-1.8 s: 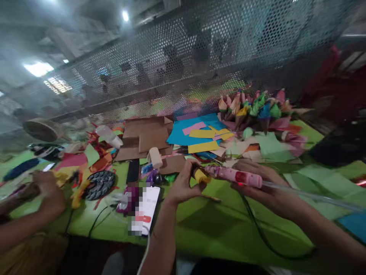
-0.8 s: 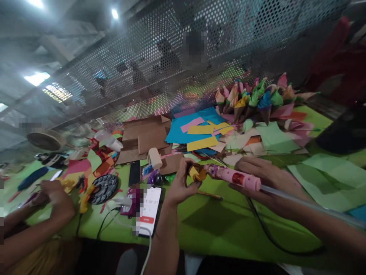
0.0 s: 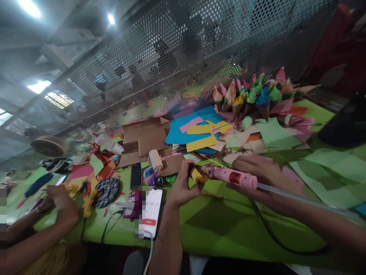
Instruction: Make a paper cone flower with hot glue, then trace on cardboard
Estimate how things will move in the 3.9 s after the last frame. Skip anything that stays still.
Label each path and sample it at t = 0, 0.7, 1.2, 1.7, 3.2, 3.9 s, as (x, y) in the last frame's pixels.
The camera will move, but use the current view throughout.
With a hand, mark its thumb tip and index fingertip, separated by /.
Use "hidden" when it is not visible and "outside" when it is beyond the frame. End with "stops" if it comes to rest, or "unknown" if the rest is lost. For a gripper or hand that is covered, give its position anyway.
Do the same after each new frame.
yellow and brown paper cone flower: (198, 175) (195, 174) (196, 174) (197, 174) (184, 164) (183, 168)
pink hot glue gun: (232, 176) (233, 175) (231, 176) (233, 175) outside hidden
left hand: (201, 183)/(198, 168) (198, 182)/(195, 167) (200, 181)/(196, 167) (200, 181)/(196, 167) (189, 169)/(182, 159) (189, 174)/(181, 163)
right hand: (228, 179)/(242, 185) (231, 179)/(243, 185) (229, 178)/(241, 185) (228, 178)/(244, 185) outside/(348, 166) unknown

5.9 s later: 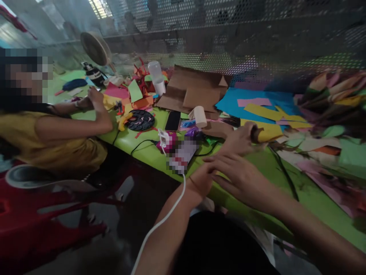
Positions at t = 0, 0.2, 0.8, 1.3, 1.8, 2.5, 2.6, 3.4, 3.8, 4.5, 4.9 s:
yellow and brown paper cone flower: (264, 134) (266, 135) (272, 141) (259, 127) (254, 127) (263, 134) stops
right hand: (213, 176)/(209, 177) (194, 175)/(196, 175) (190, 175)/(192, 174) (297, 146)/(299, 143) (278, 126)/(275, 132) (273, 122)/(275, 137) (271, 124)/(275, 136) (276, 126)/(274, 132) (279, 127)/(271, 129) (272, 128)/(274, 131) (276, 130)/(270, 133)

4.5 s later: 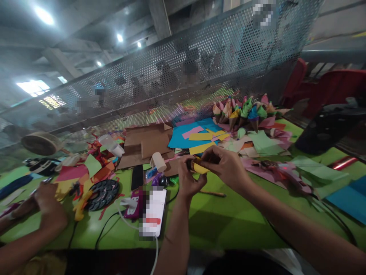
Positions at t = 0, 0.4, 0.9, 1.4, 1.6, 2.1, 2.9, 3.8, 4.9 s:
right hand: (198, 162)/(202, 161) (199, 163)/(200, 164) (202, 162)/(204, 164) (202, 159)/(207, 163) (201, 157)/(205, 157) (202, 158)/(205, 161) (204, 160)/(200, 154) (205, 161)/(206, 159) (210, 158)/(208, 160)

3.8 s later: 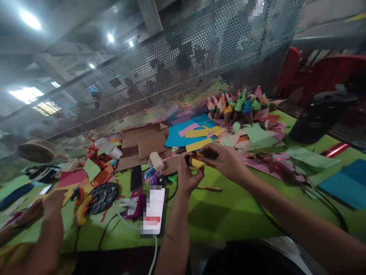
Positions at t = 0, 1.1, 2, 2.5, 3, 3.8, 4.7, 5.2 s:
yellow and brown paper cone flower: (196, 162) (200, 162) (201, 164) (202, 163) (203, 164) (203, 164) (204, 164) (201, 163)
left hand: (201, 165)/(193, 156) (203, 166)/(195, 156) (205, 166)/(196, 157) (205, 168)/(198, 157) (206, 170)/(199, 158) (206, 170)/(199, 159) (208, 170)/(199, 158) (206, 167)/(197, 158)

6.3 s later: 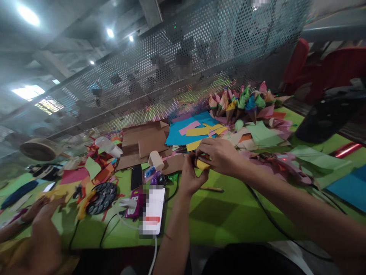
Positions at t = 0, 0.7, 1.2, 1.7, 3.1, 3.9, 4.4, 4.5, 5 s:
yellow and brown paper cone flower: (201, 163) (199, 161) (194, 158) (193, 158) (191, 160) (187, 159) stops
left hand: (207, 167)/(198, 158) (204, 166)/(197, 157) (199, 162)/(191, 156) (198, 162)/(191, 155) (197, 164)/(193, 157) (194, 163)/(189, 155) (193, 163)/(188, 154) (194, 164)/(189, 155) (196, 160)/(191, 156)
right hand: (198, 156)/(198, 157) (202, 149)/(201, 150) (205, 153)/(208, 157) (206, 157)/(200, 158) (204, 159)/(194, 156) (209, 150)/(202, 150) (204, 162)/(193, 160) stops

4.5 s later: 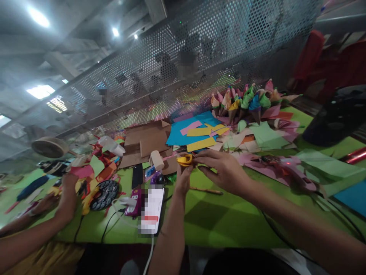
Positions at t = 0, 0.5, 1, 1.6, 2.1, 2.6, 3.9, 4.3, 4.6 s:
pink hot glue gun: (287, 167) (287, 167) (287, 167) (287, 167) (292, 157) (286, 148) (227, 157) (219, 159) (216, 159)
right hand: (201, 165)/(191, 163) (201, 166)/(191, 161) (206, 161)/(196, 156) (297, 169)/(305, 171) (295, 166)/(297, 154) (282, 157)/(285, 153) (224, 166)/(223, 167) (219, 165)/(217, 165) (217, 165)/(217, 165)

